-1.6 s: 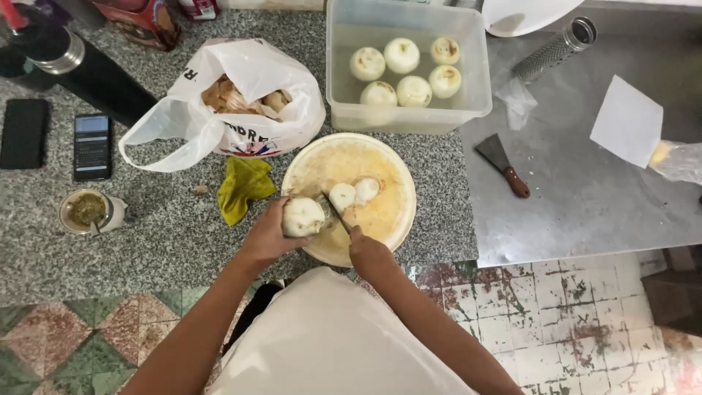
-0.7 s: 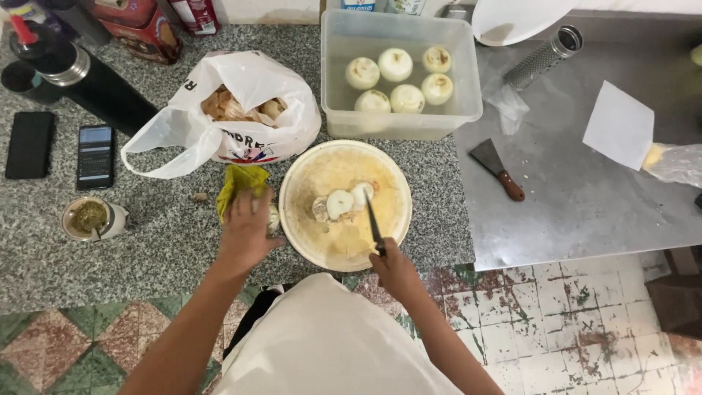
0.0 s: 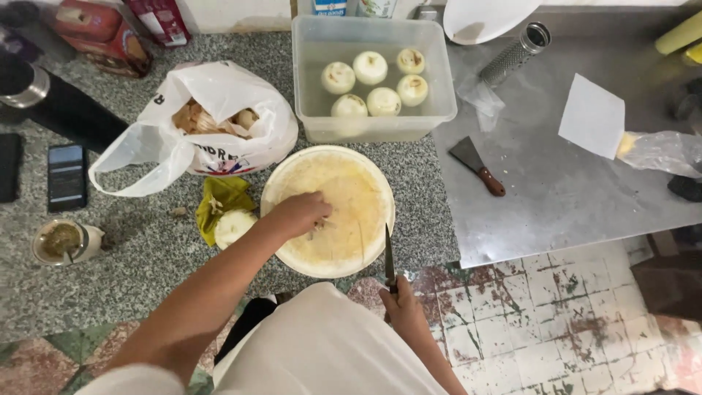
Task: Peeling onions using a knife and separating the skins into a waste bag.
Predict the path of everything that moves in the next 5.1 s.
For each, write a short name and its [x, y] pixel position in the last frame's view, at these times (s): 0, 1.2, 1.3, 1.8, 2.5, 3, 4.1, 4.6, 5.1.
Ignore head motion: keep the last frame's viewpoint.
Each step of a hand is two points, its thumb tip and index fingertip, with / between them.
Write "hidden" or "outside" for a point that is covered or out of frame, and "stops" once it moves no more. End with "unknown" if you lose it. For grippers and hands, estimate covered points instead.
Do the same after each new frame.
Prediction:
white onion: [234, 229] [234, 229] [234, 229] [234, 229] [234, 229] [234, 229] [244, 245] [245, 242] [244, 238]
kitchen knife: [389, 264] [375, 258] [373, 259] [354, 245] [365, 252] [375, 262] [300, 236] [270, 234] [245, 230]
white plastic bag of onion skins: [219, 123] [232, 115] [230, 111] [204, 119] [207, 107] stops
cut onion ends: [319, 216] [243, 95] hidden hidden hidden hidden hidden hidden hidden
left hand: [309, 225]/[316, 223] [247, 101]/[228, 69] [241, 73]/[227, 51] [267, 76]/[256, 17] [198, 162]/[207, 157] [218, 208]/[237, 193] [215, 263]/[250, 220] [235, 258]/[247, 222] [253, 269]/[239, 222]
right hand: [382, 293]/[387, 292] [372, 290]/[375, 283] [369, 292]/[372, 285] [353, 275]/[358, 270] [366, 283]/[369, 277] [372, 292]/[376, 287] [320, 261]/[319, 260] [297, 257]/[296, 251] [275, 241]/[260, 214]

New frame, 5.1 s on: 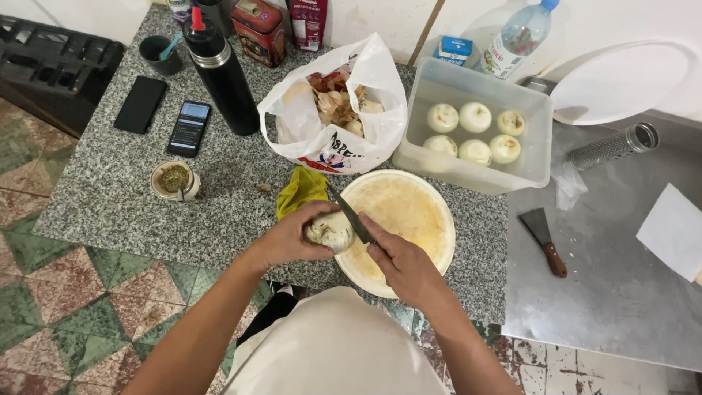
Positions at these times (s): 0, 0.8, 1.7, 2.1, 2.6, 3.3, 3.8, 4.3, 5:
white onion: [331, 230] [330, 224] [332, 223] [334, 225] [335, 223] [324, 229] [342, 239] [352, 241] [358, 246]
kitchen knife: [358, 225] [366, 236] [360, 239] [363, 240] [363, 240] [378, 234] [394, 236] stops
left hand: [332, 261]/[331, 215] [336, 237]/[336, 203] [327, 217]/[340, 212] [327, 219]/[337, 213] [334, 227]/[328, 210] [305, 217]/[328, 219] [322, 221]/[350, 226] [350, 255]/[351, 211] [348, 244]/[354, 221]
right hand: [374, 243]/[364, 215] [377, 264]/[371, 231] [368, 270]/[367, 236] [375, 263]/[369, 235] [375, 263]/[368, 236] [385, 261]/[386, 237] [341, 267]/[362, 211] [343, 265]/[364, 229] [342, 263]/[362, 232]

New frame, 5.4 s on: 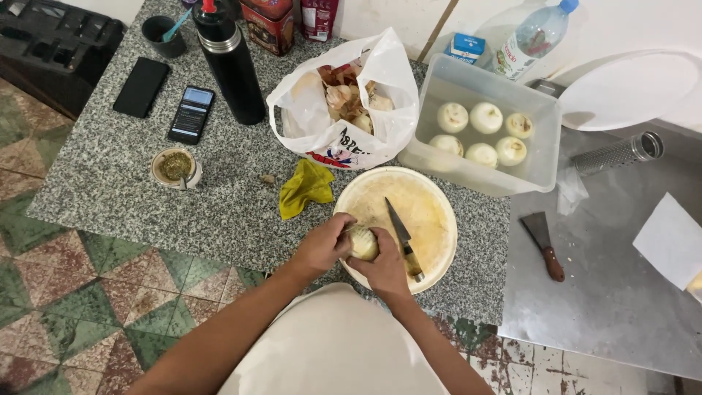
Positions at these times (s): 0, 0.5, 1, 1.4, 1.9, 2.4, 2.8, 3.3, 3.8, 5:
white onion: [362, 242] [362, 243] [365, 236] [371, 232] [374, 232] [366, 234] [348, 232] [330, 224] [321, 221] [381, 249]
thick outer onion peel: hidden hidden [340, 227] [339, 217] [338, 208] [352, 214] [335, 219] [318, 213] [313, 205] [356, 93]
left hand: [351, 235]/[354, 219] [346, 226]/[357, 214] [339, 236]/[353, 213] [351, 219]/[350, 207] [347, 216]/[345, 197] [358, 219]/[358, 203] [342, 212]/[339, 197] [321, 209]/[316, 188] [312, 184]/[318, 178] [345, 115]/[348, 70]
right hand: [345, 260]/[368, 228] [344, 260]/[368, 229] [356, 254]/[384, 224] [359, 249]/[385, 214] [361, 253]/[385, 223] [354, 251]/[377, 217] [356, 250]/[371, 223] [338, 243]/[341, 208] [317, 239]/[323, 220] [381, 267]/[396, 241]

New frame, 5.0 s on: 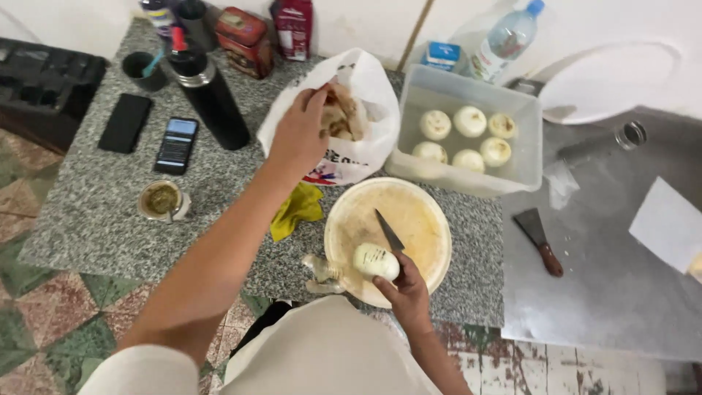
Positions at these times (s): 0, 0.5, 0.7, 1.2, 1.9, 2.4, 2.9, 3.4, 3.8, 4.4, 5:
white onion: [375, 262] [388, 260] [383, 262] [382, 264] [387, 256] [407, 243] [494, 153] [484, 146] [453, 143] [453, 143] hidden
thick outer onion peel: [336, 110] [326, 121] [326, 121] [326, 121] [326, 121] [326, 121] [326, 121] [326, 121] [326, 121] [326, 121] hidden
onion skin scrap: [321, 275] [321, 275] [321, 275] [321, 275] [321, 275] [321, 275] [321, 275] [333, 277] [324, 265] [286, 134] hidden
thin translucent onion layer: hidden hidden hidden hidden [367, 250] [347, 239] [306, 240] [341, 258] [325, 261] [307, 147] hidden
left hand: [325, 134]/[324, 90] [375, 273]/[392, 242] [371, 279]/[385, 247] [373, 277]/[387, 256] [368, 243]/[385, 229] [337, 234]/[353, 210] [296, 223]/[309, 208] [333, 294]/[332, 249] [318, 271]/[318, 253] [306, 149]/[311, 138] [318, 129]/[326, 115]
right hand: [376, 281]/[390, 252] [379, 276]/[396, 248] [372, 278]/[387, 247] [375, 281]/[388, 251] [384, 269]/[401, 245] [435, 247]/[412, 236] [486, 162]/[514, 154] [488, 155]/[510, 143] [463, 260]/[483, 240] [395, 215]/[398, 193] [373, 144]/[384, 144]

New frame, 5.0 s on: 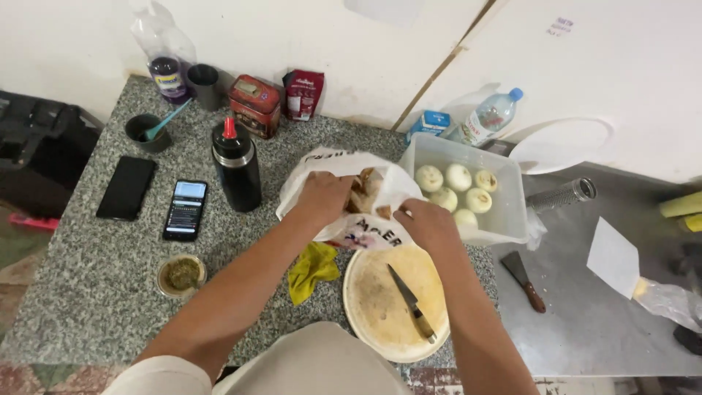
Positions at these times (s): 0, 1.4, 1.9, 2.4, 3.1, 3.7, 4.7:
white plastic bag of onion skins: [353, 200] [339, 198] [343, 200] [340, 195] stops
left hand: [340, 198]/[346, 184] [294, 234]/[294, 223] [327, 195]/[327, 158] [335, 140]/[330, 162] [303, 245]/[313, 234] [312, 181]/[309, 173] [291, 167]/[295, 172]
right hand: [396, 214]/[402, 211] [439, 196]/[439, 200] [403, 201]/[397, 196] [352, 196]/[369, 161] [389, 146]/[379, 142] [356, 219]/[357, 213] [349, 198]/[344, 196]

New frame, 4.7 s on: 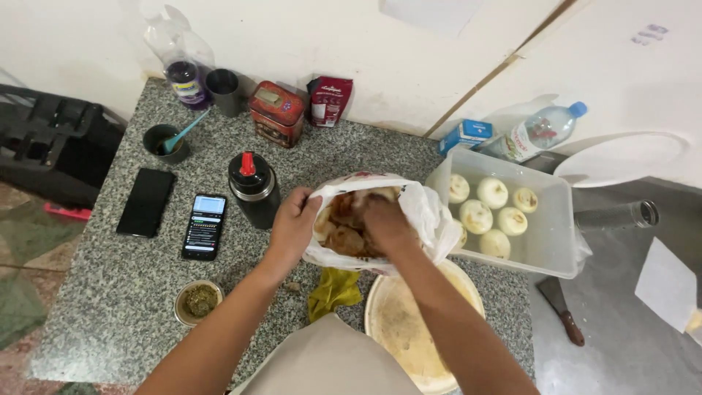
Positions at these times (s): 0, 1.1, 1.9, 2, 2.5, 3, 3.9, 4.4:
onion with brown skin: hidden hidden hidden hidden hidden [352, 213] [377, 215] [369, 205]
left hand: [318, 198]/[321, 201] [324, 192]/[325, 195] [325, 197]/[326, 199] [326, 198]/[328, 198] [325, 198]/[327, 196] [314, 194]/[313, 186] [380, 240]/[372, 194] [370, 233]/[363, 186]
right hand: [378, 224]/[372, 219] [312, 214]/[313, 223] [335, 224]/[339, 221] [336, 223]/[339, 220] [323, 217]/[332, 211] [345, 227]/[361, 196] [369, 247]/[383, 199] [386, 243]/[404, 204]

